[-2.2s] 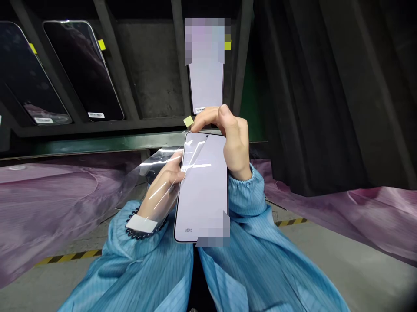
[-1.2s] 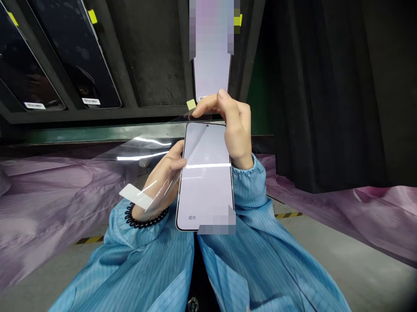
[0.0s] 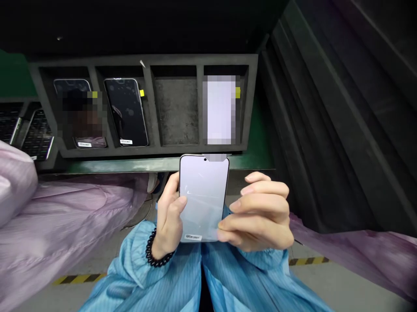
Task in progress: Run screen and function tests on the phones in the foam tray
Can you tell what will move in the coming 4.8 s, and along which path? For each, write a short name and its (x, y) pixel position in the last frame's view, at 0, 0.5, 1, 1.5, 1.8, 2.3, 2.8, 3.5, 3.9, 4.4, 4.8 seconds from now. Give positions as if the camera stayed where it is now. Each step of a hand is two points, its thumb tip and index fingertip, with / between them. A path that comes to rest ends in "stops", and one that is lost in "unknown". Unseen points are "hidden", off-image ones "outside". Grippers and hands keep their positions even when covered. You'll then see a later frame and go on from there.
smartphone with pale yellow tab: (203, 198) (152, 106) (174, 114) stops
clear screen film with tab and label: (203, 198) (152, 105) (174, 113) hidden hidden hidden hidden hidden hidden hidden hidden
left hand: (186, 191)/(187, 176) (147, 110)/(143, 91) (168, 107)/(163, 98) (162, 153)/(163, 136) (171, 161)/(171, 142) (169, 162)/(161, 137) (170, 161)/(165, 137) (170, 161)/(167, 136) (171, 160)/(170, 140) (170, 160)/(168, 137) (170, 161)/(166, 137)
right hand: (224, 239)/(215, 224) (228, 192)/(224, 178) (228, 170)/(224, 162) (227, 152)/(221, 140) (215, 153)/(212, 139) (216, 154)/(216, 134) (215, 154)/(215, 134) (215, 153)/(214, 135) (215, 154)/(212, 136) (215, 153)/(214, 136) (216, 153)/(216, 135)

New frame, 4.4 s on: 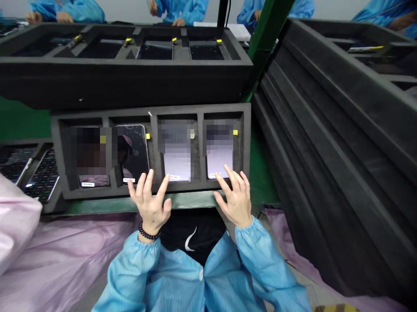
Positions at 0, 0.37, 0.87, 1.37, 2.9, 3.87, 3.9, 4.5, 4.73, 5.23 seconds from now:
black four-slot foam tray: (154, 151) (154, 151) (154, 151) (154, 151) (192, 153) (188, 145) stops
left hand: (170, 200)/(168, 176) (170, 201)/(167, 176) (174, 180)/(178, 157) (185, 170)/(186, 151) (93, 145)/(102, 145) (132, 145)/(70, 127) (133, 145)/(70, 127) (131, 147)/(73, 131) (130, 147)/(77, 129) (103, 157)/(95, 142)
right hand: (216, 189)/(214, 173) (216, 189)/(215, 172) (231, 175)/(224, 163) (229, 166)/(232, 148) (188, 164)/(179, 153) (176, 158)/(171, 143) (175, 158)/(170, 142) (170, 162)/(168, 145) (170, 163)/(167, 144) (173, 162)/(165, 139)

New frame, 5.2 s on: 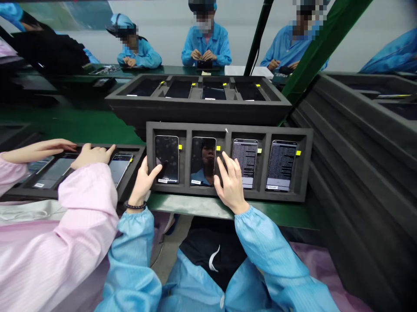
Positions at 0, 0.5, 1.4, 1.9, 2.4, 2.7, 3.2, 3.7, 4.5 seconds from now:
left hand: (162, 165)/(154, 152) (158, 159)/(154, 151) (84, 162)/(111, 151) unknown
right hand: (216, 175)/(217, 156) (211, 176)/(209, 159) (217, 168)/(211, 164) (214, 163)/(212, 148) (202, 158)/(198, 146) (202, 156)/(200, 141) (215, 168)/(210, 154) (214, 172)/(210, 165) (213, 188)/(209, 187)

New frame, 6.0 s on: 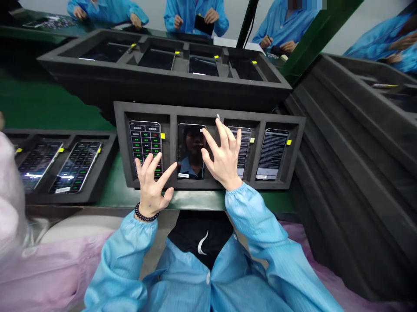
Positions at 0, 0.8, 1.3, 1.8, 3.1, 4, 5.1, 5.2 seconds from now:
left hand: (172, 189)/(175, 164) (162, 187)/(167, 164) (161, 186)/(166, 163) (161, 185)/(166, 164) stops
right hand: (204, 148)/(203, 130) (184, 143)/(183, 130) (205, 145)/(202, 133) (200, 182)/(201, 182) (181, 142)/(177, 129) (181, 184)/(179, 178) stops

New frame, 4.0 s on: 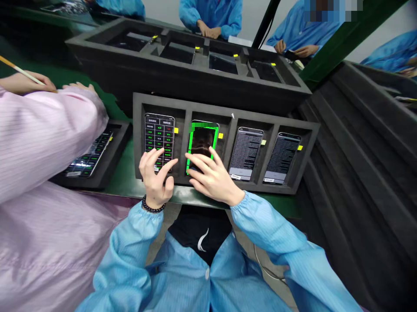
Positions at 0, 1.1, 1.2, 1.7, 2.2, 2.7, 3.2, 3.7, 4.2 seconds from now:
right hand: (191, 180)/(188, 174) (189, 183)/(186, 176) (191, 182)/(188, 175) (211, 179)/(209, 173) (212, 181)/(208, 175) (212, 182)/(209, 179) (192, 184)/(188, 174) (190, 185)/(184, 177) (189, 183)/(186, 177)

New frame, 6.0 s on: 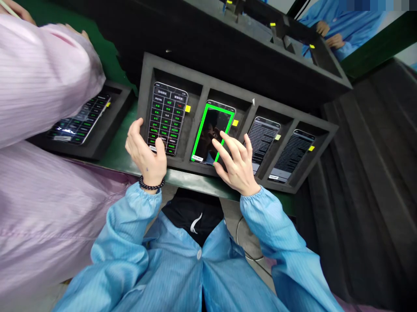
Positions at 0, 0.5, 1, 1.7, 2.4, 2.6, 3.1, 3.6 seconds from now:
right hand: (214, 160)/(210, 142) (217, 156)/(213, 139) (198, 173)/(191, 164) (233, 160)/(222, 154) (222, 140)/(220, 128) (207, 158)/(204, 148) (210, 134)/(207, 123) (209, 129)/(207, 119)

